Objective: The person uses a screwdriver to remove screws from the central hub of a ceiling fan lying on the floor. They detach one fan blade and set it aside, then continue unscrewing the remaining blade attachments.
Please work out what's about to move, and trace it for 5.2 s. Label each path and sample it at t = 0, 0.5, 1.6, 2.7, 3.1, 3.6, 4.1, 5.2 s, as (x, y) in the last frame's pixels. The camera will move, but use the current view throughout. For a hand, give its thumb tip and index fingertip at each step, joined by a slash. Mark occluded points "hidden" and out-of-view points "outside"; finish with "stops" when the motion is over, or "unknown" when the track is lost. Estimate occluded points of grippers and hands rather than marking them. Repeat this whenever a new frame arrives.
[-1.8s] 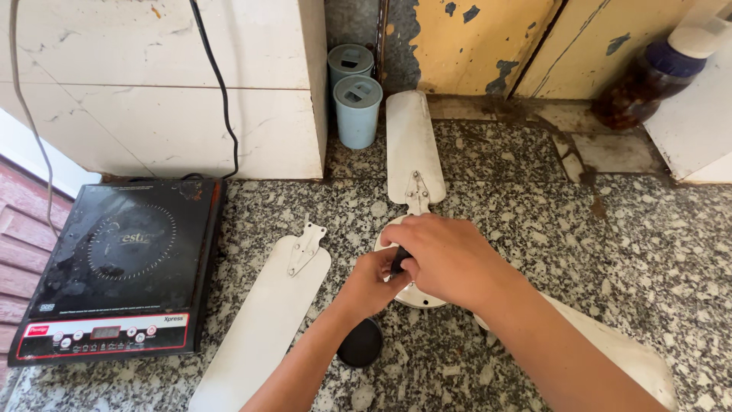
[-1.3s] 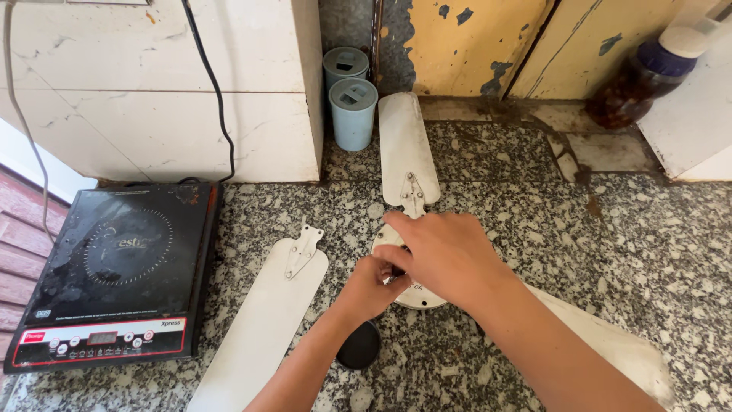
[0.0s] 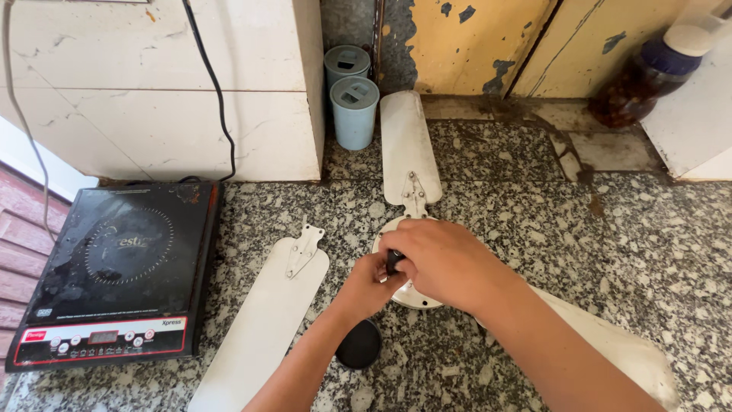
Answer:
left hand: (406, 276)/(404, 275) (409, 279)/(411, 265) (410, 275)/(403, 272) (410, 278)/(407, 263) (413, 284)/(409, 273) (410, 282)/(402, 270) (399, 277)/(395, 266) (408, 277)/(402, 258)
right hand: (397, 269)/(391, 259) (387, 275)/(400, 244) (392, 276)/(372, 250) (390, 282)/(378, 267) (396, 285)/(404, 268) (399, 275)/(427, 257) (394, 276)/(420, 261) (388, 266)/(419, 256)

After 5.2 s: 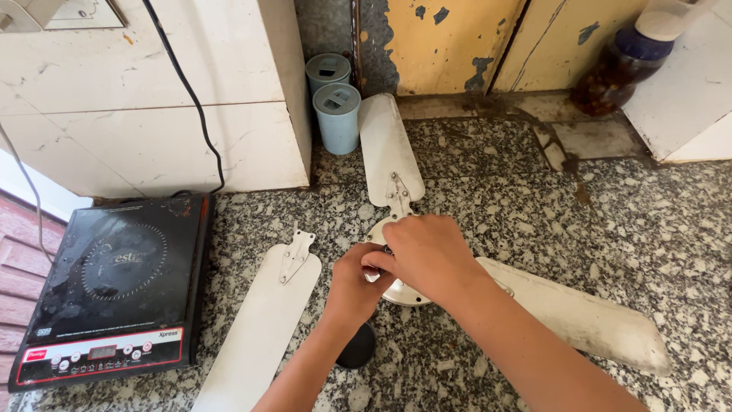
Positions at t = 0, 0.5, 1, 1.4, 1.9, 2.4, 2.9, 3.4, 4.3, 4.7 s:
black-handled screwdriver: (384, 254) (386, 253) (388, 251) (383, 256) (383, 256) (388, 255) (385, 256) (383, 256) (387, 260) (380, 269)
right hand: (370, 262)/(401, 251) (374, 266)/(402, 252) (377, 268)/(397, 247) (372, 274)/(375, 244) (367, 263)/(407, 256) (378, 273)/(405, 255) (381, 269)/(395, 253) (379, 272)/(385, 249) (372, 277)/(376, 244) (375, 264)/(394, 250)

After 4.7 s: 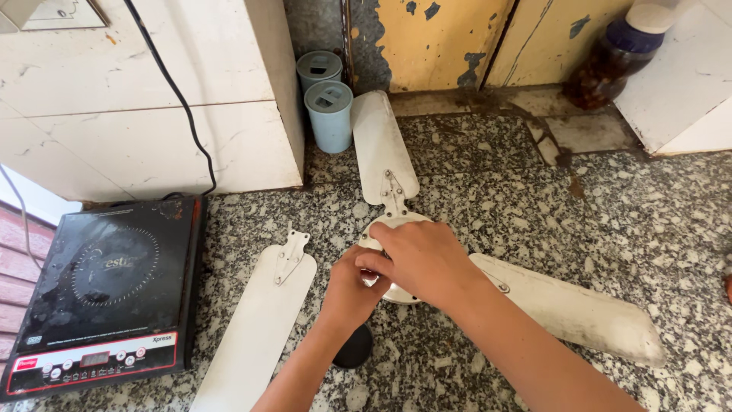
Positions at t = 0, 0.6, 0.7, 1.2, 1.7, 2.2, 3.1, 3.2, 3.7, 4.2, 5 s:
black-handled screwdriver: (375, 269) (378, 263) (377, 263) (378, 261) (378, 260) (380, 268) (381, 279) (384, 278) (402, 283) (410, 272) (375, 334)
left hand: (388, 275)/(385, 263) (383, 277)/(379, 260) (383, 273)/(382, 256) (389, 272)/(391, 257) (389, 270)/(385, 258) (386, 286)/(380, 258) (363, 278)/(379, 283) (362, 281)/(376, 284) (365, 279)/(374, 280) (375, 272)/(376, 278) (312, 295)/(290, 270)
right hand: (369, 264)/(389, 250) (372, 278)/(372, 253) (383, 261)/(379, 254) (385, 265)/(385, 254) (393, 264)/(383, 249) (389, 272)/(390, 256) (409, 293)/(407, 284) (402, 288)/(405, 278) (413, 299)/(424, 299) (426, 286)/(423, 274) (376, 351)/(384, 331)

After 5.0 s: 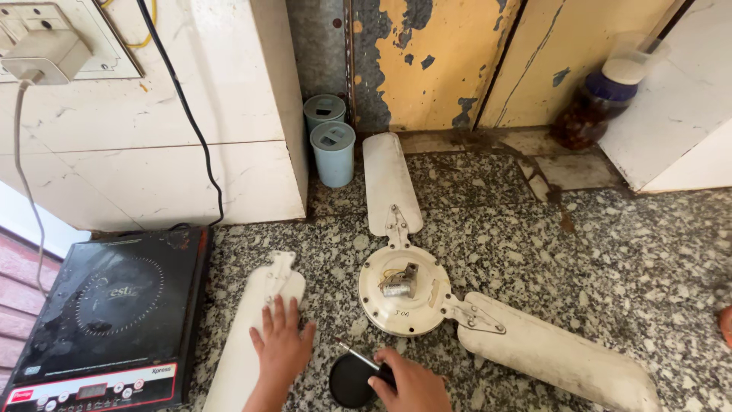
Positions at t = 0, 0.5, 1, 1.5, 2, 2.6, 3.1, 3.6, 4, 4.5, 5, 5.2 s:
black-handled screwdriver: (372, 364) (457, 315) (467, 324) (461, 336) (455, 337) (448, 333) (442, 329) (432, 324) (433, 324) (420, 326) stops
white ceiling fan with two blades: (404, 290) (404, 291) (388, 293) (385, 296) (387, 294) (385, 294) (382, 295) (378, 294) stops
single white fan blade: (254, 347) (269, 333) stops
left hand: (311, 325)/(290, 300) (376, 299)/(364, 297) (349, 301)/(344, 303) (365, 318)/(342, 272) (393, 332)/(356, 268) (392, 333)/(359, 267) (392, 333)/(360, 270) (392, 332)/(360, 270) (392, 332)/(360, 271) (391, 333)/(362, 271) (390, 333)/(364, 277) (388, 333)/(366, 277)
right hand: (373, 381)/(381, 362) (460, 329)/(462, 331) (465, 330)/(471, 326) (468, 347)/(465, 336) (465, 347)/(461, 335) (461, 342)/(457, 333) (453, 338)/(454, 335) (441, 330)/(449, 332) (444, 328)/(453, 331) (431, 332)/(447, 326) (438, 337)/(444, 339) (431, 341)/(434, 342)

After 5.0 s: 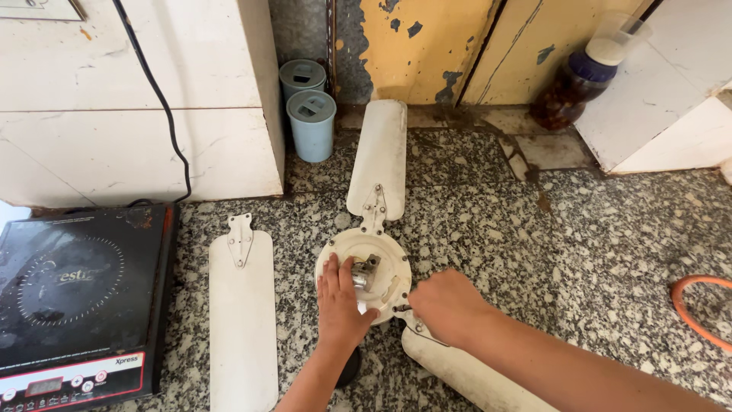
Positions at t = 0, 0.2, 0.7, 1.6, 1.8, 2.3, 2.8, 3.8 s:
black-handled screwdriver: (406, 308) (406, 307) (407, 305) (399, 295) (405, 287) (410, 289) (405, 286) (405, 284)
left hand: (375, 312)/(348, 255) (373, 312)/(350, 256) (373, 312)/(351, 250) (408, 305)/(409, 297) (409, 306)/(407, 297) (411, 308)/(409, 302) (408, 304)/(406, 295) (411, 304)/(404, 297)
right hand: (426, 316)/(433, 317) (420, 319)/(422, 321) (413, 312)/(393, 285) (407, 293)/(413, 288) (406, 296)/(419, 290) (404, 295)/(415, 268) (417, 297)/(409, 279) (409, 290)/(416, 280)

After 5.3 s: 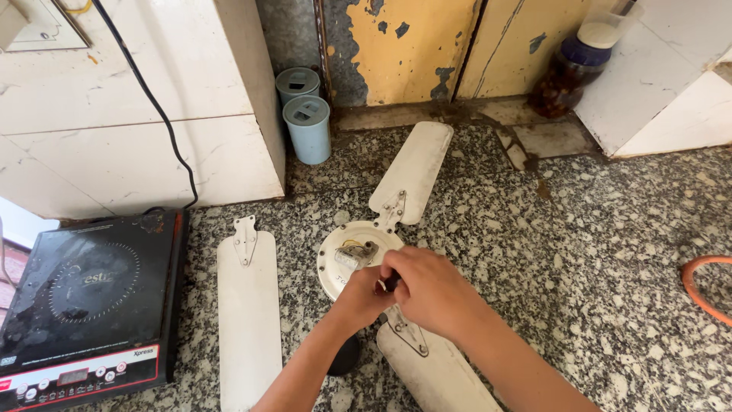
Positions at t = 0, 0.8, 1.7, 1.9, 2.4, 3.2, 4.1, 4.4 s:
black-handled screwdriver: (390, 280) (391, 281) (392, 299) (397, 286) (390, 297) (397, 297) stops
left hand: (398, 295)/(392, 288) (379, 311)/(380, 297) (379, 309)/(379, 302) stops
right hand: (394, 283)/(386, 271) (388, 284)/(394, 268) (396, 283)/(392, 270) (396, 290)/(406, 276) (398, 286)/(394, 273) (397, 290)/(392, 285) (413, 300)/(404, 292) (416, 301)/(405, 288)

